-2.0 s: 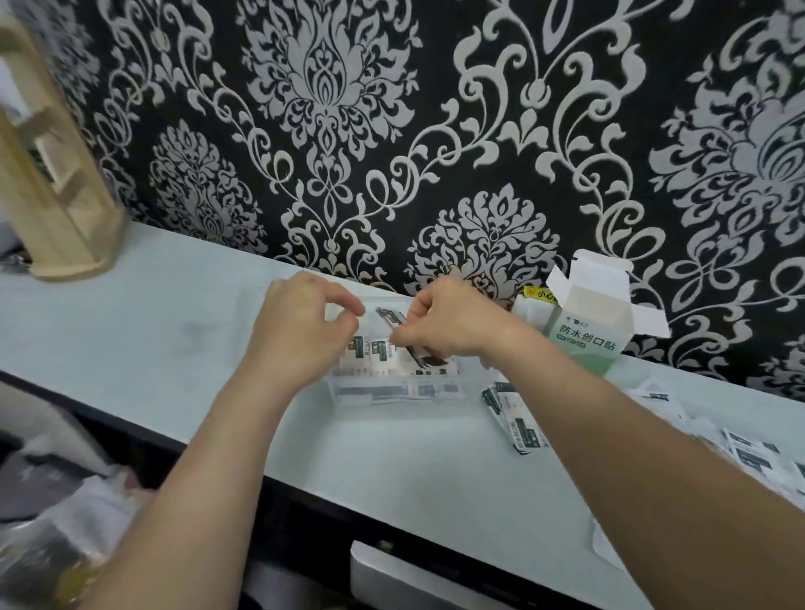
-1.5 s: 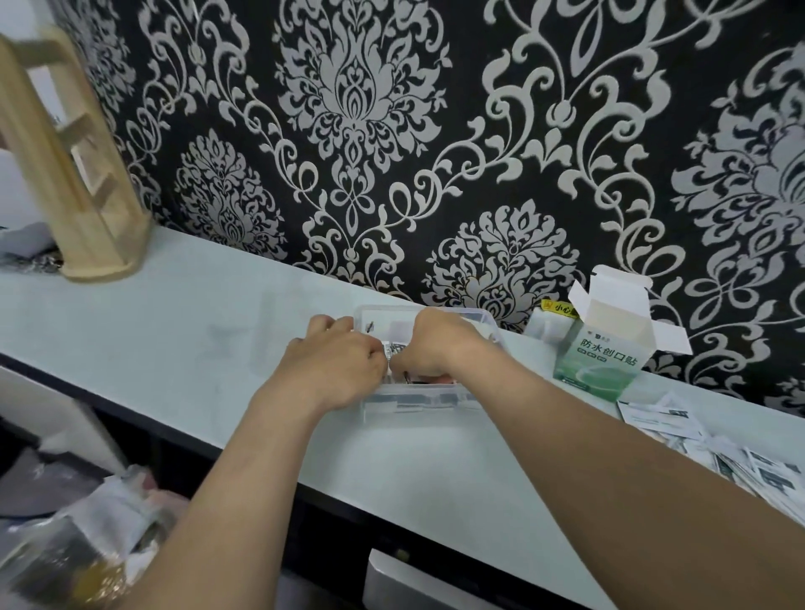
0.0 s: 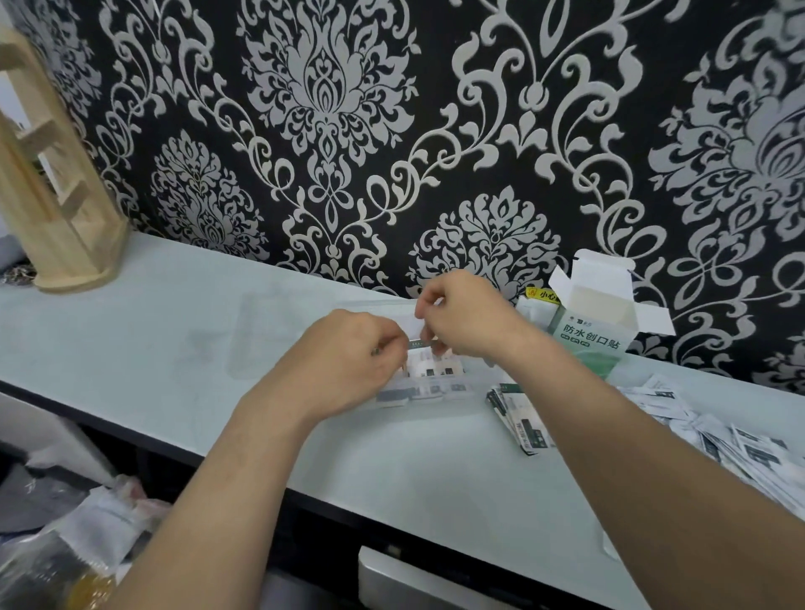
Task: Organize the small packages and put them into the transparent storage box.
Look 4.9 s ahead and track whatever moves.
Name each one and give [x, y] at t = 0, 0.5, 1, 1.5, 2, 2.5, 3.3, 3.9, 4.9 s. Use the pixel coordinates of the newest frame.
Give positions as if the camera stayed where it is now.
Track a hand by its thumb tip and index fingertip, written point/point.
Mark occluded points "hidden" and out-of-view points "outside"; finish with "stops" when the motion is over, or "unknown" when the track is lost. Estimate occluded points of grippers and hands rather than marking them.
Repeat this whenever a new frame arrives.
second stack of wrapped bandages: hidden hidden hidden [640, 409] [629, 407] [651, 383] [652, 364] [674, 368] [597, 412]
few green-and-white bandage packets: [519, 418] [519, 418] [519, 418] [519, 418] [519, 418] [519, 418] [519, 418] [581, 459] [587, 484]
left hand: [399, 334]/[400, 354] [575, 443]/[563, 416] [574, 422]/[584, 407] [622, 440]/[608, 404] [591, 455]/[605, 415] [629, 483]/[610, 420] [647, 355]/[641, 357] [576, 437]/[567, 393] [592, 491]/[553, 416]
right hand: [434, 307]/[416, 320] [580, 409]/[574, 394] [638, 436]/[602, 404] [676, 395]/[638, 391] [638, 432]/[620, 395] [654, 379]/[647, 394] [666, 327]/[619, 367] [653, 362]/[633, 376] [589, 458]/[601, 452]

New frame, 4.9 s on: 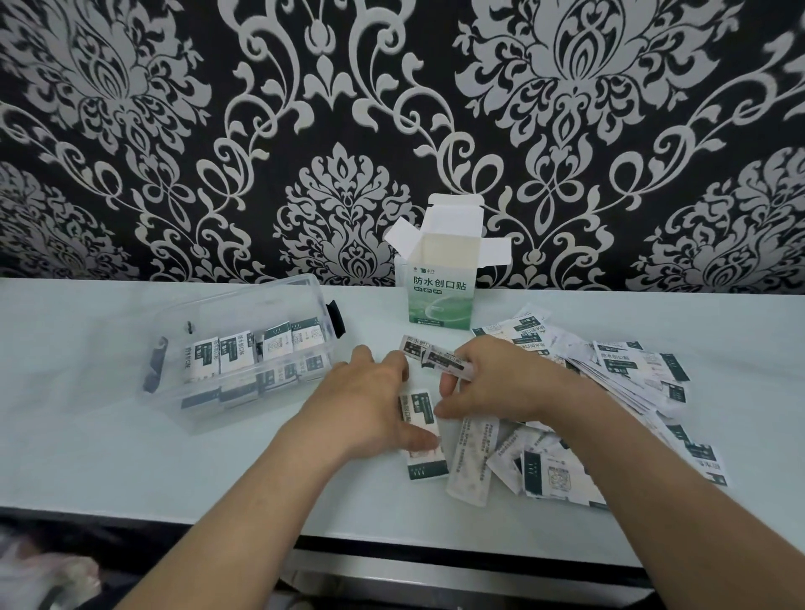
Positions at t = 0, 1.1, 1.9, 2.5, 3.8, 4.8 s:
second stack of wrapped bandages: [439, 358] [445, 373] [458, 365] [451, 327] [553, 329] [455, 358]
few green-and-white bandage packets: [423, 434] [426, 407] [458, 370] [456, 325] hidden hidden
left hand: [441, 437]/[410, 371] [431, 293]/[426, 289] [480, 392]/[462, 255] [440, 316]/[436, 298] [618, 509]/[637, 435] [440, 357]/[433, 347]
right hand: [435, 406]/[446, 397] [419, 379]/[410, 372] [410, 350]/[411, 360] [466, 286]/[452, 309] [571, 327]/[554, 339] [469, 343]/[445, 355]

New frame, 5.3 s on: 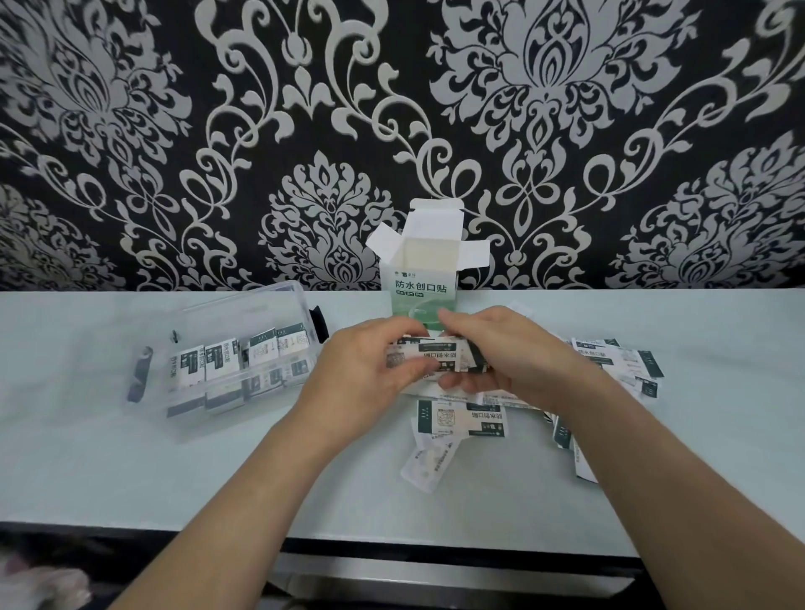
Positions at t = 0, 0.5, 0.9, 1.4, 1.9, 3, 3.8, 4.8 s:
second stack of wrapped bandages: [434, 353] [420, 343] [416, 341] [412, 332] [415, 334] [358, 348] [373, 351] [230, 325]
left hand: [439, 360]/[434, 329] [447, 346]/[440, 329] [399, 306]/[413, 323] [392, 283]/[387, 328] [399, 290]/[407, 317] [356, 304]/[352, 302] [418, 407]/[396, 281] [198, 310]/[179, 302]
right hand: [430, 314]/[422, 346] [428, 314]/[410, 330] [420, 305]/[408, 332] [424, 293]/[433, 318] [431, 288]/[422, 313] [335, 368]/[373, 364] [352, 378]/[346, 340] [189, 334]/[214, 325]

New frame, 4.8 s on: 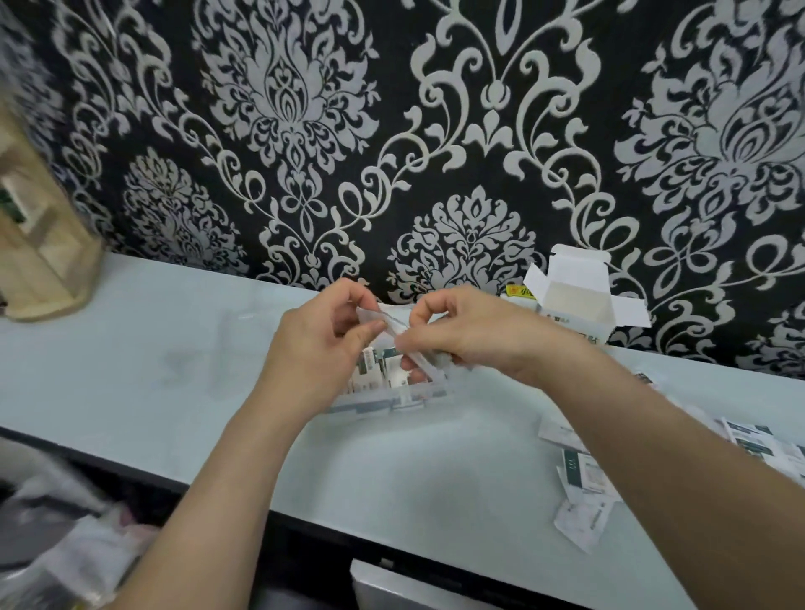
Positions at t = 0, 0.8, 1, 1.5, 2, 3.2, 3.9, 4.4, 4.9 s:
second stack of wrapped bandages: [405, 340] [386, 367] [384, 368] [384, 370] [409, 377] [395, 362] stops
third stack of wrapped bandages: hidden hidden hidden hidden hidden hidden [589, 422] [588, 413] [598, 377]
left hand: [383, 321]/[378, 312] [353, 364]/[370, 371] [355, 366]/[370, 375] [352, 357]/[376, 363] [398, 382]/[444, 392] [662, 537]/[682, 471] [545, 412]/[576, 427] [578, 413]/[591, 382] [593, 375]/[606, 367]
right hand: [387, 344]/[412, 340] [396, 357]/[404, 350] [397, 364]/[401, 356] [404, 363]/[396, 366] [446, 335]/[430, 347] [633, 398]/[628, 371] [588, 435]/[573, 406] [615, 435]/[604, 411] [608, 383]/[609, 372]

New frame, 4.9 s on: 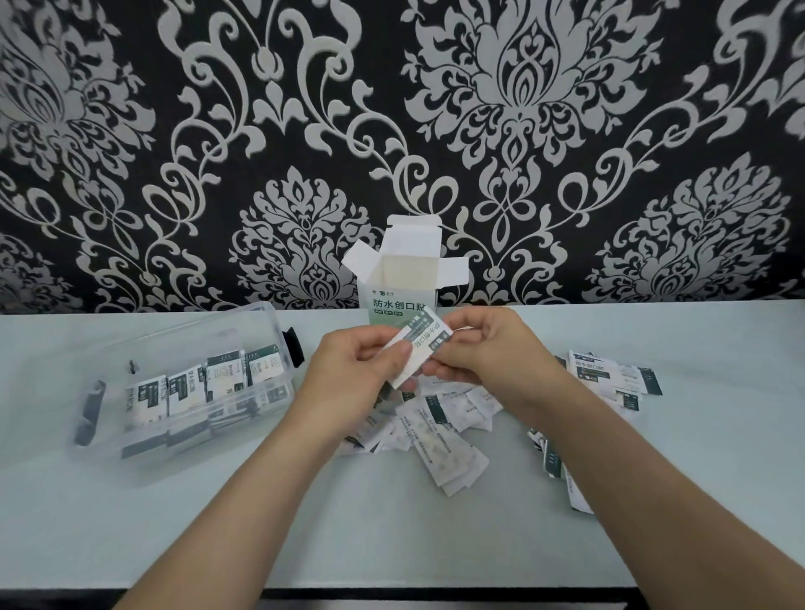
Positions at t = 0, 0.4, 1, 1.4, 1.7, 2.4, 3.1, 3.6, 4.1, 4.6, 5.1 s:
third stack of wrapped bandages: [415, 346] [410, 378] [394, 357] [399, 352] [408, 348] [415, 345] [404, 345] [399, 343] [398, 361] [447, 350] [464, 396]
few white-backed bandage packets: [443, 449] [443, 449] [443, 449] [443, 449] [443, 449] [443, 449] [443, 449] [443, 449] [443, 449] [448, 460] [431, 428]
left hand: [409, 346]/[419, 335] [410, 382]/[422, 368] [404, 346]/[413, 351] [395, 337]/[392, 323] [391, 331]/[396, 314] [409, 329]/[395, 323] [437, 403]/[430, 309] [410, 330]/[407, 296] [418, 354]/[413, 340] [415, 447]/[470, 426] [410, 420]/[443, 419]
right hand: [427, 350]/[425, 339] [471, 411]/[451, 383] [447, 374]/[450, 365] [428, 360]/[417, 363] [401, 339]/[375, 335] [422, 300]/[375, 326] [392, 370]/[374, 364] [417, 363]/[401, 363] [403, 399]/[415, 382] [437, 375]/[460, 364] [439, 389]/[454, 385]

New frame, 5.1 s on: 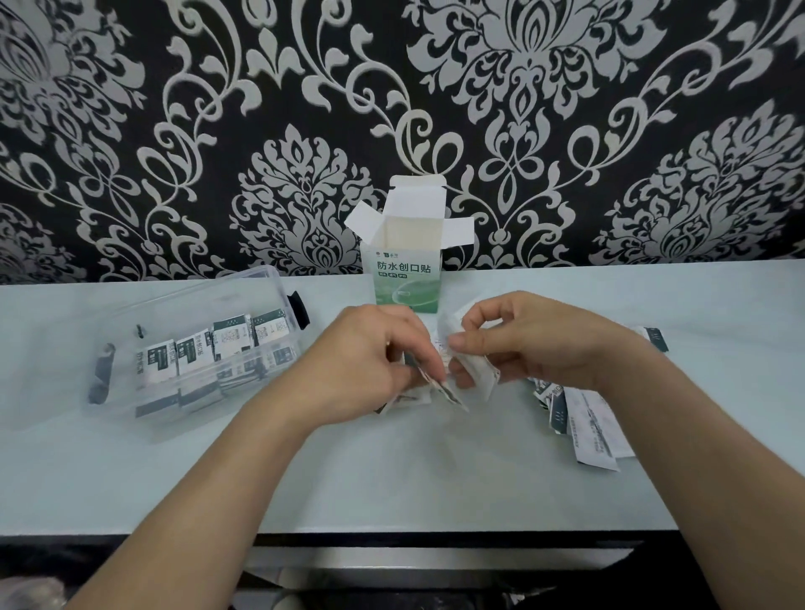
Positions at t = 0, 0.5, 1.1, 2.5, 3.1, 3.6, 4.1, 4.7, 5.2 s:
third stack of wrapped bandages: [469, 352] [422, 332] [425, 341] [397, 326] [245, 288] [203, 282] [227, 290] [246, 322] [252, 342]
few white-backed bandage packets: [436, 382] [413, 346] [421, 341] [385, 325] [192, 282] [150, 279] [179, 287] [206, 320] [217, 340]
left hand: [415, 377]/[448, 374] [393, 330]/[425, 326] [460, 386]/[455, 265] [370, 298]/[388, 276] [225, 260]/[258, 250] [193, 272]/[184, 266] [210, 297]/[213, 272] [224, 349]/[233, 341] [227, 336]/[244, 341]
right hand: [445, 346]/[460, 342] [418, 299]/[398, 310] [411, 323]/[399, 317] [401, 314]/[384, 335] [246, 319]/[278, 316] [207, 303]/[231, 294] [251, 302]/[226, 300] [253, 314]/[248, 320] [263, 358]/[263, 330]

